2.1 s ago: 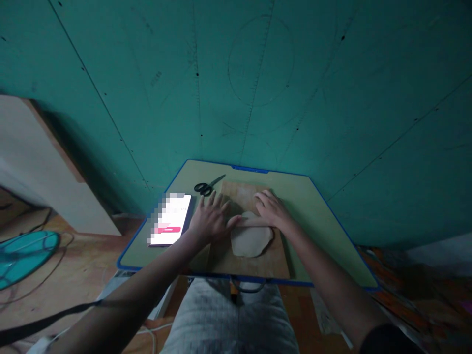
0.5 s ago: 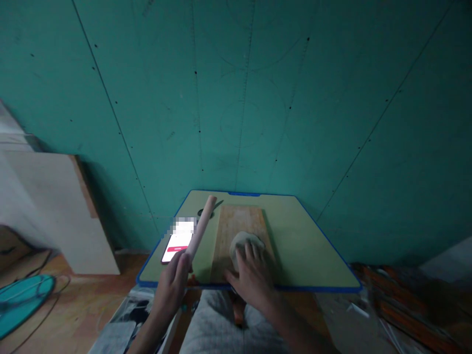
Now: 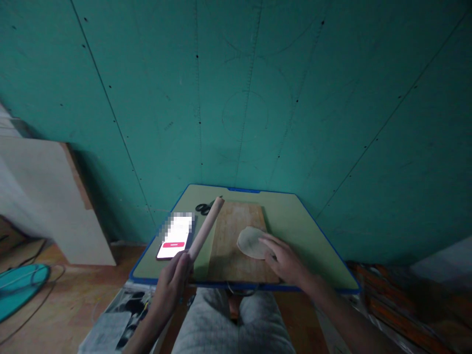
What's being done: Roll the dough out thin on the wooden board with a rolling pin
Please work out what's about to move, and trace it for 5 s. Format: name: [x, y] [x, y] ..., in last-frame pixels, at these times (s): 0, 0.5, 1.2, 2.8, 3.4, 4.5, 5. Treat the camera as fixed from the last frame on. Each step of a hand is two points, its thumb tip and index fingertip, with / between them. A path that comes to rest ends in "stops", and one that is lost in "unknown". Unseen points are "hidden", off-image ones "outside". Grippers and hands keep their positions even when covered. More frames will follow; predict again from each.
wooden rolling pin: [202, 234] [206, 233] [238, 248] [241, 239] [237, 255] [242, 230] [247, 243]
flat piece of dough: [254, 243] [240, 249] [244, 252] stops
left hand: [189, 256]/[190, 269] [192, 256]/[193, 269] [218, 262]/[217, 261] [234, 228]/[232, 222] [235, 262]/[227, 242] [244, 218]/[243, 211] [232, 246]/[236, 232]
right hand: [264, 251]/[255, 240] [236, 261]/[239, 237] [275, 227]/[266, 226] [257, 229]/[256, 222] [253, 269]/[259, 245] [262, 219]/[259, 217] [270, 247]/[276, 231]

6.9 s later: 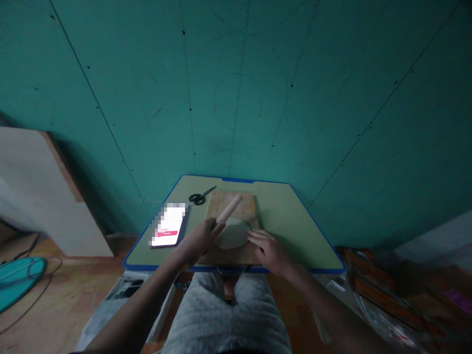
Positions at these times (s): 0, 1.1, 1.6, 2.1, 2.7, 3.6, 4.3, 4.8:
wooden rolling pin: [222, 217] [222, 238] [228, 255] [232, 245] [221, 242] [215, 256] [214, 249] [216, 255]
left hand: [223, 224]/[220, 232] [215, 256]/[208, 237] [227, 278]/[230, 245] unknown
right hand: [258, 246]/[244, 237] [220, 209]/[220, 204] [234, 222]/[230, 211] [251, 226]/[246, 219] [247, 203]/[255, 213] [214, 217]/[215, 227] [218, 201]/[219, 210] [198, 212]/[198, 213]

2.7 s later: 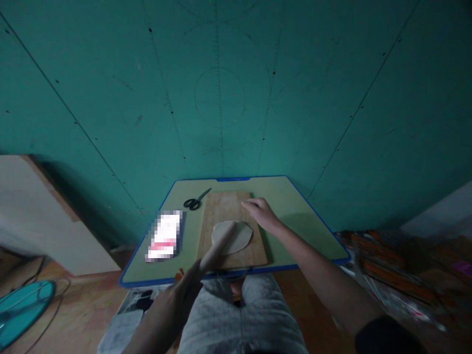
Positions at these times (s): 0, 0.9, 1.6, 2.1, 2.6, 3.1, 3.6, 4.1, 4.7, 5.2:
wooden rolling pin: [219, 247] [215, 262] [212, 255] [216, 261] [222, 275] [232, 273] [223, 250] [231, 237] [245, 235] [237, 232]
left hand: [193, 288]/[203, 265] [201, 302]/[203, 270] [201, 304]/[202, 275] unknown
right hand: [241, 203]/[251, 213] [210, 222]/[213, 231] [212, 204]/[214, 214] [193, 219]/[194, 219] [209, 227]/[208, 222] [235, 222]/[228, 214] [277, 194]/[242, 194] [254, 216]/[257, 230] [264, 218]/[270, 231] [258, 215]/[260, 226]

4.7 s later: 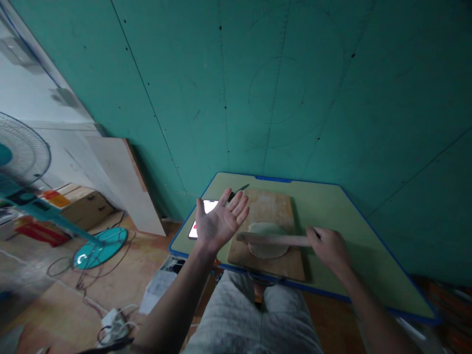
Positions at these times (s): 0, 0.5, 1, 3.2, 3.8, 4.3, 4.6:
wooden rolling pin: [280, 240] [270, 234] [272, 231] [272, 228] [271, 235] [272, 225] [272, 221]
left hand: [203, 193]/[230, 193] [212, 187]/[244, 198] [266, 218]/[260, 213] [263, 217]/[259, 210] [261, 223]/[254, 222] [262, 210]/[254, 212] [260, 202]/[254, 205]
right hand: [307, 227]/[311, 244] [298, 223]/[297, 235] [294, 220]/[294, 229] [287, 204]/[289, 215] [296, 232]/[298, 238] [292, 220]/[295, 223] [292, 211]/[295, 218]

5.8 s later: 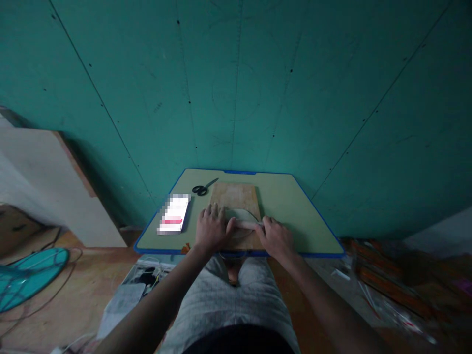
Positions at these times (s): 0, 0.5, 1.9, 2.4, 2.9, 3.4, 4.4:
wooden rolling pin: [240, 224] [242, 213] [260, 198] [259, 196] [260, 196] [260, 197] [250, 209]
flat piece of dough: [237, 224] [238, 224] [238, 210] [236, 214] [236, 214] [236, 216] [233, 221]
left hand: [233, 218]/[225, 208] [237, 201]/[229, 201] [228, 207]/[236, 204] [233, 218]/[237, 214] [240, 222]/[241, 217] [241, 218]/[243, 210] [207, 200]/[210, 200]
right hand: [255, 224]/[263, 226] [255, 200]/[260, 210] [272, 201]/[270, 208] [272, 199]/[269, 210] [273, 200]/[269, 209] [275, 198]/[269, 212] [265, 208]/[265, 218]

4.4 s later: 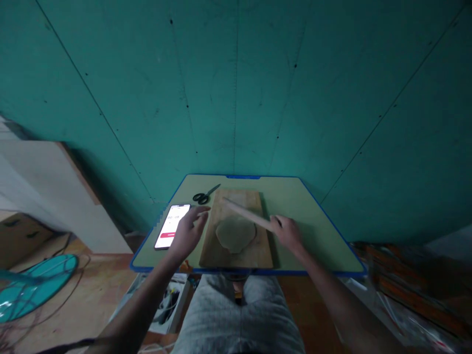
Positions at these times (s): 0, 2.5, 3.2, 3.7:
wooden rolling pin: [254, 217] [242, 232] [242, 223] [244, 214]
right hand: [271, 216]/[270, 227] [260, 222]/[260, 227] [261, 218]/[259, 221] [258, 198]/[261, 202]

